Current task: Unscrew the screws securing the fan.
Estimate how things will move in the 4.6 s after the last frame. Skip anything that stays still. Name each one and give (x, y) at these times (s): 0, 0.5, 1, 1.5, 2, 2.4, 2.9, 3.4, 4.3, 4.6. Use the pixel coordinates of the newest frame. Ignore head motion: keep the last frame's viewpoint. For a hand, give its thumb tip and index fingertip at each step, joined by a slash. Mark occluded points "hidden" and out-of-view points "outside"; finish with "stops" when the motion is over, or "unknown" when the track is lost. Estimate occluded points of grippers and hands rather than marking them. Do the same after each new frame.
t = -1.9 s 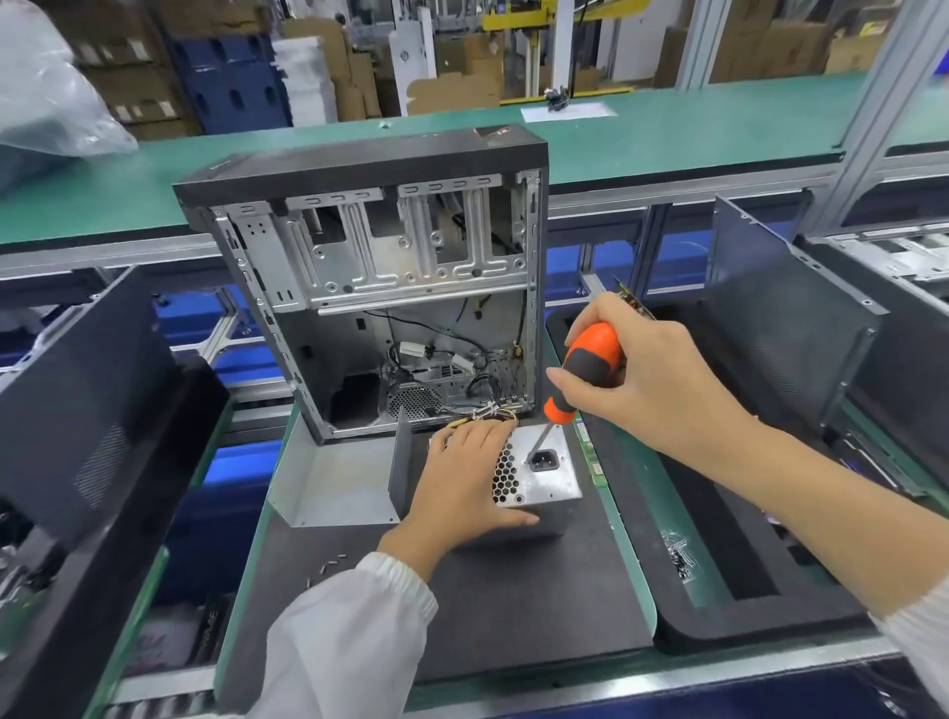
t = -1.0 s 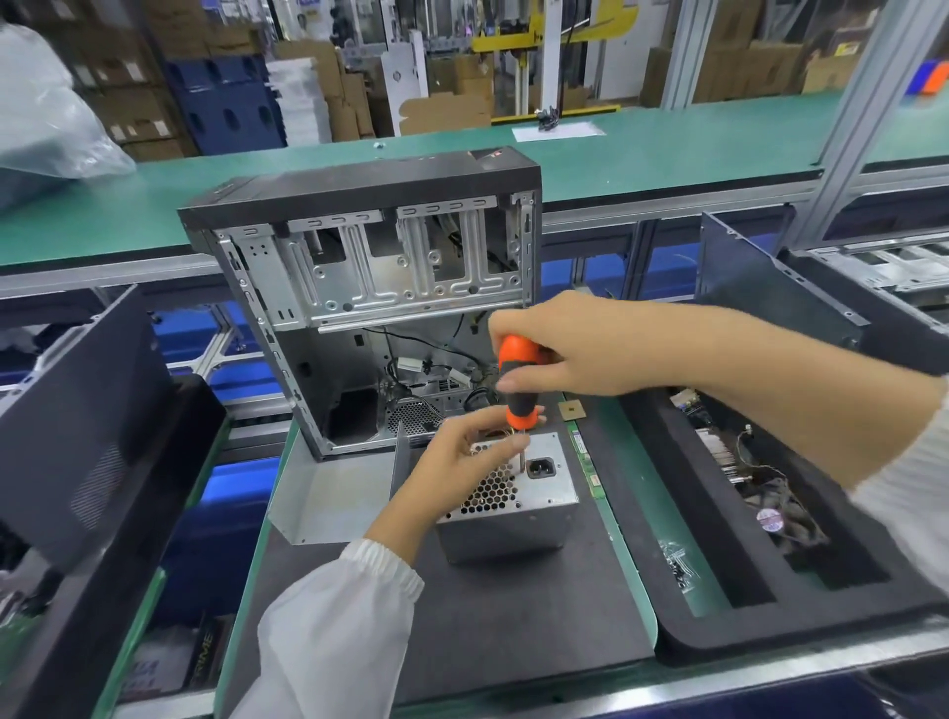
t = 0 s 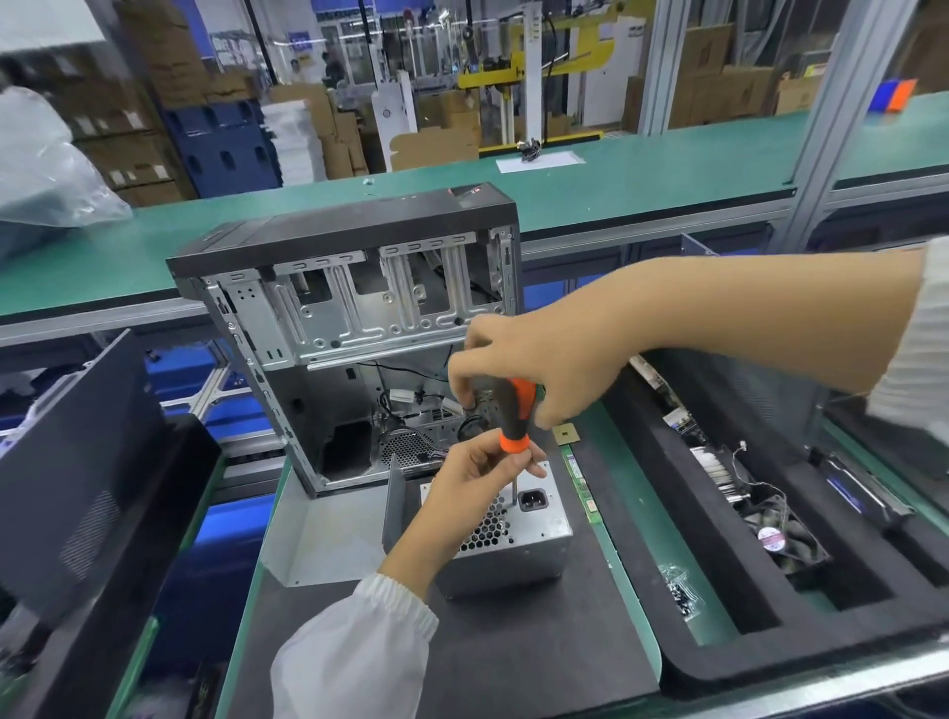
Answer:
orange and black screwdriver: (515, 426) (516, 432) (508, 432) (515, 429) (508, 433) (515, 386) (570, 383) (582, 406) (580, 411) (561, 422)
left hand: (531, 449)/(544, 453) (535, 449)/(545, 456) (537, 443)/(548, 453) (537, 447)/(543, 462) (541, 446)/(548, 456) (509, 496)/(512, 461) (470, 467)/(504, 458) (542, 499)/(554, 489) (543, 498)/(555, 495) (563, 447)/(573, 437)
right hand: (527, 423)/(473, 393) (466, 429)/(505, 356) (486, 398)/(479, 381) (521, 448)/(452, 401) (474, 434)/(499, 390) (497, 348)/(532, 341) (555, 344)/(585, 348) (562, 371)/(593, 372) (557, 383)/(595, 370) (537, 406)/(551, 393)

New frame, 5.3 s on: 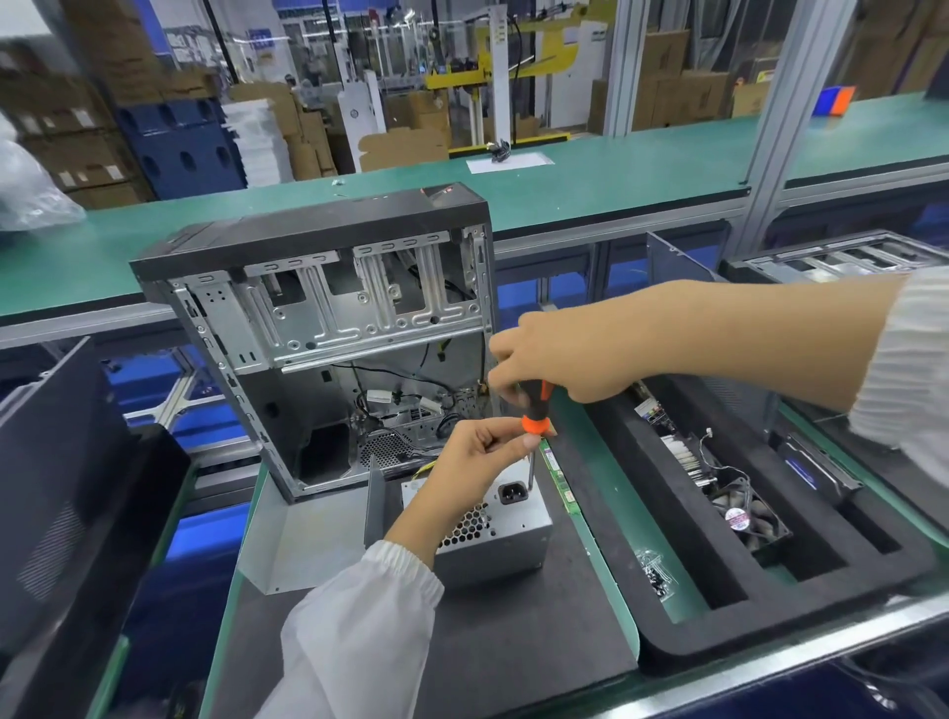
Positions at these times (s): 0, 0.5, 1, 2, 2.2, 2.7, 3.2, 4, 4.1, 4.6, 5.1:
orange and black screwdriver: (535, 411) (525, 413) (529, 407) (540, 410) (533, 412) (537, 397) (554, 374) (550, 446) (550, 448) (552, 462) (551, 428)
left hand: (541, 435)/(555, 429) (533, 437)/(547, 427) (529, 452)/(535, 426) (556, 436)/(563, 442) (550, 432)/(558, 439) (510, 468)/(520, 465) (532, 468)/(535, 459) (525, 481)/(532, 473) (527, 487)/(536, 476) (529, 493)/(535, 481) (530, 493)/(528, 468)
right hand: (548, 381)/(511, 399) (531, 380)/(506, 383) (525, 396)/(538, 377) (494, 395)/(560, 361) (534, 403)/(512, 382) (542, 380)/(519, 377) (551, 360)/(554, 347) (541, 452)/(532, 449) (541, 451)/(531, 449) (541, 466)/(539, 467) (559, 445)/(552, 436)

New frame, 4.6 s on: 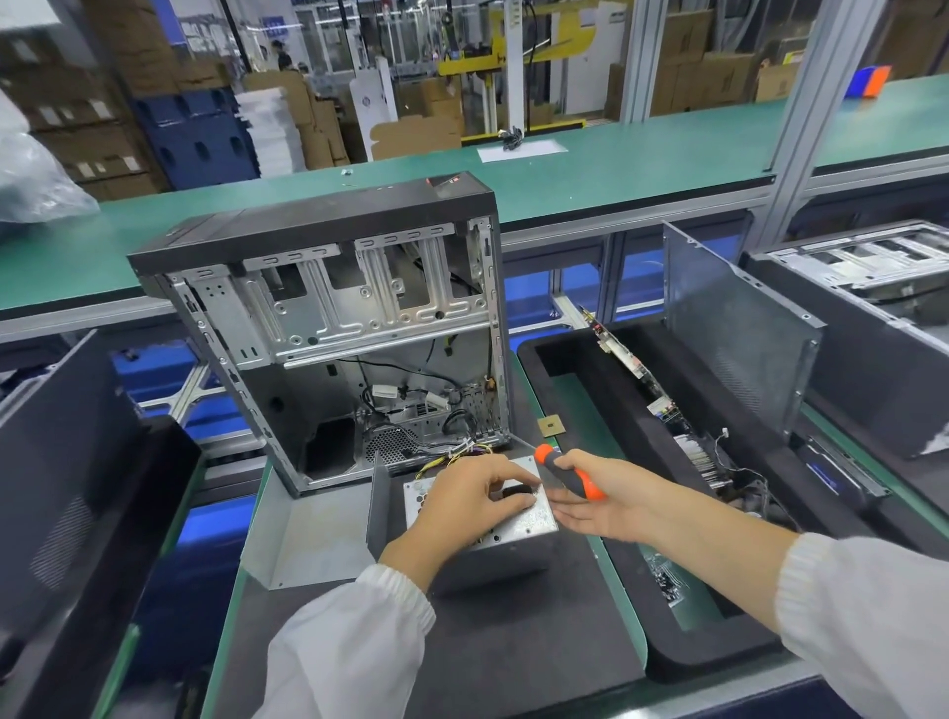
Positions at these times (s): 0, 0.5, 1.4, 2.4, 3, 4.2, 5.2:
orange and black screwdriver: (559, 464) (558, 429) (552, 393) (548, 398) (545, 404) (553, 403) (556, 429)
left hand: (535, 496)/(541, 484) (536, 495)/(534, 470) (551, 463)/(499, 462) (546, 460)/(502, 466) (546, 459)/(502, 467) (545, 460)/(511, 486) (551, 458)/(513, 482)
right hand: (548, 468)/(546, 468) (566, 447)/(559, 437) (535, 369)/(549, 343) (530, 375)/(541, 348) (526, 389)/(539, 357) (547, 388)/(557, 362) (568, 397)/(539, 380)

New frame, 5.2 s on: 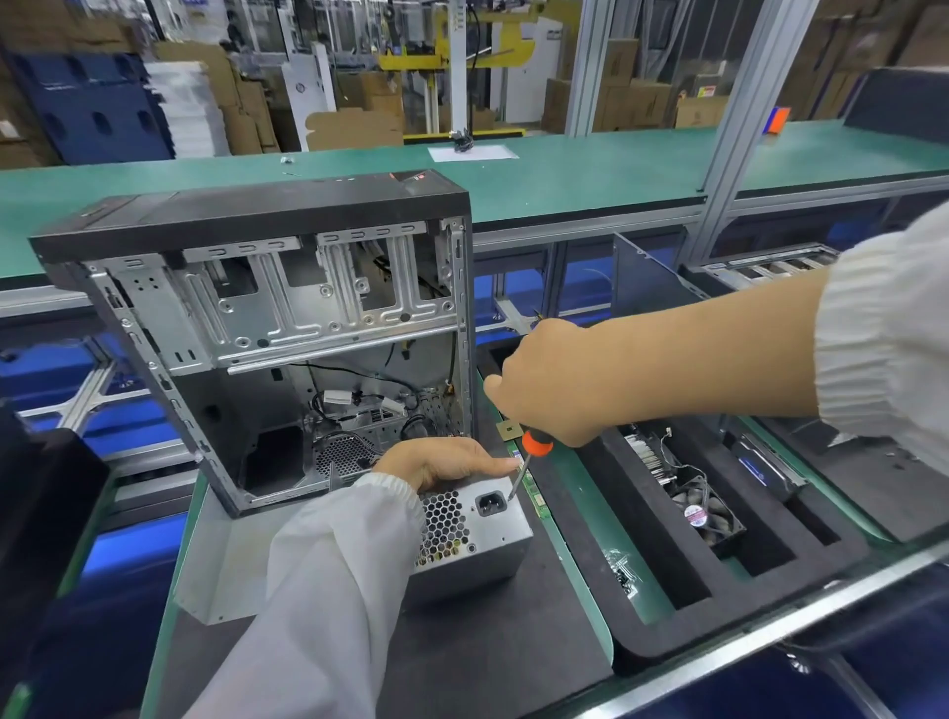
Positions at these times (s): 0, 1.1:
right hand: (551, 404)/(519, 387) (567, 432)/(573, 413)

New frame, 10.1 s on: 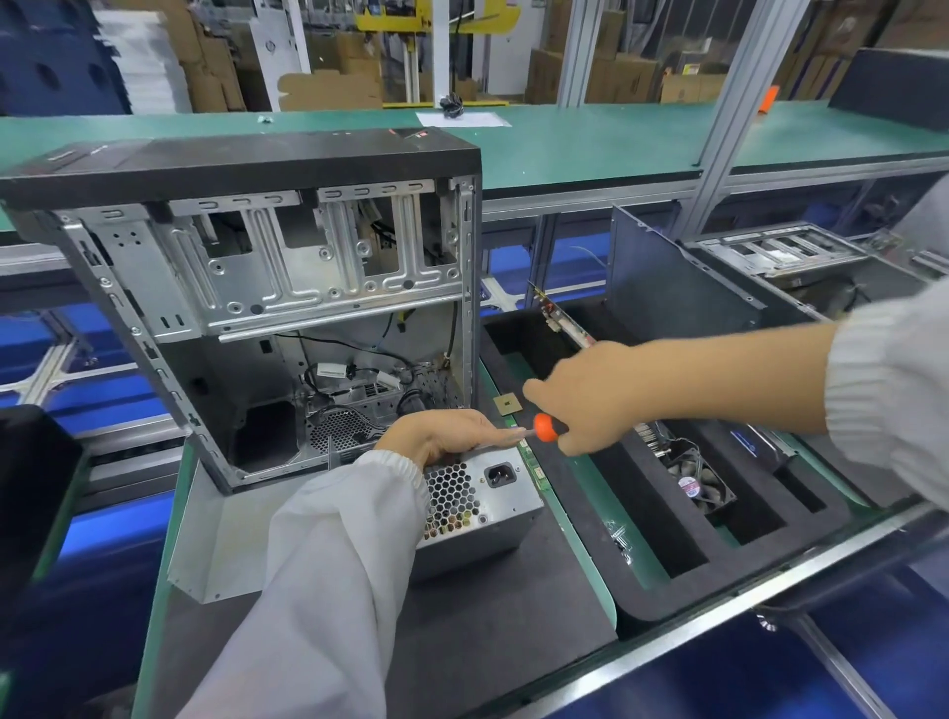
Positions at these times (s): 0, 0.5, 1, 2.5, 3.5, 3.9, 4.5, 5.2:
orange and black screwdriver: (552, 428) (529, 459) (556, 455) (567, 371) (561, 376) (561, 383) stops
left hand: (529, 434)/(494, 467) (523, 454)/(508, 474) (526, 447)/(516, 474) (519, 448)/(505, 471) (529, 446)/(509, 473) (519, 450)/(509, 472) (536, 453)/(508, 476) (520, 449)/(503, 474)
right hand: (555, 426)/(552, 399) (502, 461)/(481, 436) (542, 454)/(553, 464) (536, 374)/(573, 380) (530, 377)/(565, 378) (530, 385)/(565, 389) (530, 383)/(562, 389) (524, 390)/(559, 391)

